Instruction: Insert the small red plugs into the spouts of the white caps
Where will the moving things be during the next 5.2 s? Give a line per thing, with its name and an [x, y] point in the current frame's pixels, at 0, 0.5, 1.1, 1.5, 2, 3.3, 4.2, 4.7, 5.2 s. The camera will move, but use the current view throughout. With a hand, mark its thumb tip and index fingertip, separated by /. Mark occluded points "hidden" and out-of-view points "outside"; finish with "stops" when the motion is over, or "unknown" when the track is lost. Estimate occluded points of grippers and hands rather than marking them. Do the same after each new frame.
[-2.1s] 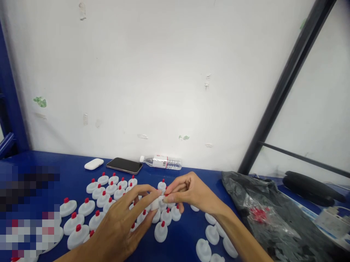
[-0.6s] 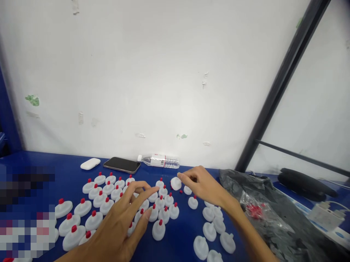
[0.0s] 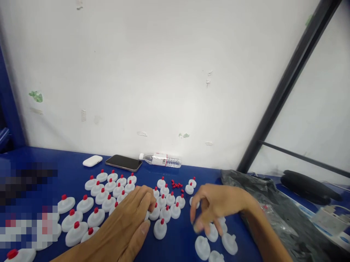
white oval cap: [202, 247] [192, 228] [159, 218] [160, 217] [159, 207] [157, 203] [152, 201] [153, 203] [159, 200]
small red plug: hidden hidden hidden hidden [173, 180] [166, 191] hidden hidden hidden
right hand: [192, 228]/[199, 224] [194, 220]/[193, 220] [182, 180]/[181, 183] [186, 188]/[183, 191] [175, 178]/[175, 181] [167, 197]/[167, 190] [162, 195]/[174, 211] [160, 195]/[171, 213] [165, 187]/[182, 202]

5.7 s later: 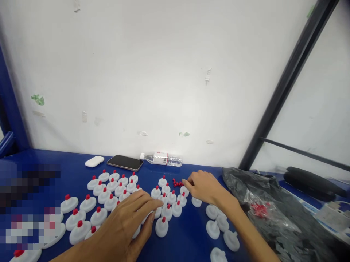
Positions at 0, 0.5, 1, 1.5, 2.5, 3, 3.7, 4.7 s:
white oval cap: [212, 200] [212, 200] [164, 210] [158, 211] [158, 209] [156, 204] [156, 203] [150, 197]
small red plug: hidden hidden hidden hidden hidden [175, 179] [165, 193] hidden
left hand: [150, 213]/[167, 206] [148, 215]/[167, 213] [154, 221]/[160, 198] [153, 215]/[164, 204] [155, 216]/[165, 199] [151, 210]/[165, 194] [149, 210]/[166, 198] [155, 207]/[158, 183]
right hand: [184, 179]/[197, 191] [215, 195]/[215, 197] [170, 207]/[173, 202] [181, 180]/[182, 181] [185, 184]/[184, 186] [177, 179]/[174, 179] [164, 202]/[163, 192] [160, 190]/[168, 205]

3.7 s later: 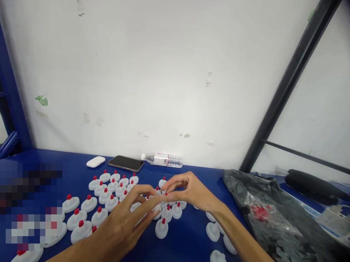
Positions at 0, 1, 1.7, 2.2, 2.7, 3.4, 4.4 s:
white oval cap: [156, 204] [150, 198] [148, 202] [166, 185] [181, 183] [181, 192] [181, 192]
white oval cap: [211, 216] [211, 216] [211, 216] [211, 216] [211, 216] [211, 216] [167, 201]
small red plug: [165, 194] hidden hidden hidden hidden [183, 187] hidden
left hand: [149, 210]/[166, 199] [155, 208]/[158, 184] [149, 210]/[154, 189] [153, 214]/[159, 184] [147, 221]/[162, 196] [148, 224]/[171, 204] [156, 221]/[164, 194]
right hand: [164, 203]/[163, 193] [160, 191]/[168, 206] [157, 196]/[167, 210] [173, 172]/[186, 191] [185, 177]/[192, 189] [186, 176]/[193, 186] [174, 199]/[176, 195]

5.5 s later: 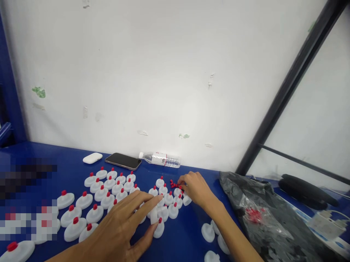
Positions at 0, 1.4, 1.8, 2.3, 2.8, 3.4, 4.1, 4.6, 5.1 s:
white oval cap: [154, 212] [154, 200] [152, 198] [149, 201] [148, 201] [150, 194] [147, 201] [196, 169] [204, 195]
small red plug: hidden [164, 193] hidden hidden hidden [157, 194] [154, 192] [186, 190] [206, 190]
left hand: [150, 218]/[161, 198] [152, 206]/[158, 189] [149, 206]/[155, 188] [146, 207]/[154, 190] [146, 207]/[154, 189] [149, 201]/[154, 183] [149, 207]/[154, 190] [145, 210]/[160, 194] [144, 217]/[165, 213]
right hand: [183, 184]/[179, 185] [160, 200]/[163, 194] [157, 195]/[159, 198] [155, 193]/[166, 212] [154, 192]/[158, 210] [160, 183]/[170, 202] [156, 193]/[162, 211] [200, 165]/[207, 179] [211, 199]/[220, 207]

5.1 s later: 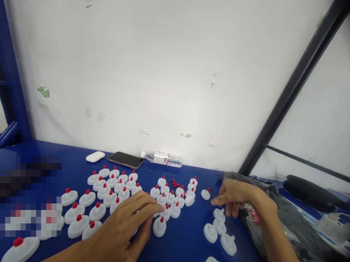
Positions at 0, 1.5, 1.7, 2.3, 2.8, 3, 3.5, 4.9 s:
white oval cap: [219, 215] [159, 215] [160, 214] [160, 215] [160, 215] [160, 216] [158, 221] [157, 222]
white oval cap: [189, 201] [189, 202] [189, 203] [190, 204] [189, 207] [189, 206] [199, 202] [199, 202]
left hand: [145, 215]/[166, 212] [152, 217]/[165, 207] [152, 217]/[166, 208] [151, 219]/[166, 213] [151, 219]/[167, 213] [152, 220]/[167, 215] [150, 223]/[168, 217] [150, 226]/[168, 224]
right hand: [213, 199]/[223, 207] [191, 203]/[190, 199] [191, 204]/[191, 200] [197, 207]/[191, 203] [193, 210]/[192, 206] [190, 216]/[192, 211] [186, 192]/[180, 186] [188, 189]/[177, 185]

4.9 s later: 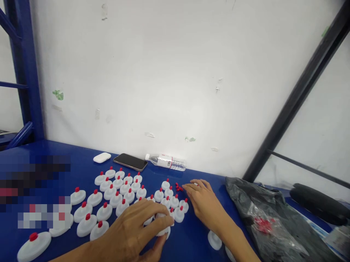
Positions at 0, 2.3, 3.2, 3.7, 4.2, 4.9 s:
white oval cap: [163, 225] [164, 217] [215, 210] hidden hidden hidden
white oval cap: [214, 240] [214, 240] [214, 240] [212, 238] [166, 233] [165, 222]
left hand: [157, 228]/[175, 227] [164, 225]/[170, 207] unknown
right hand: [192, 193]/[181, 188] [174, 214]/[173, 232] [218, 196]/[230, 211] [215, 237]/[210, 230] [174, 229]/[178, 225] [187, 196]/[176, 188]

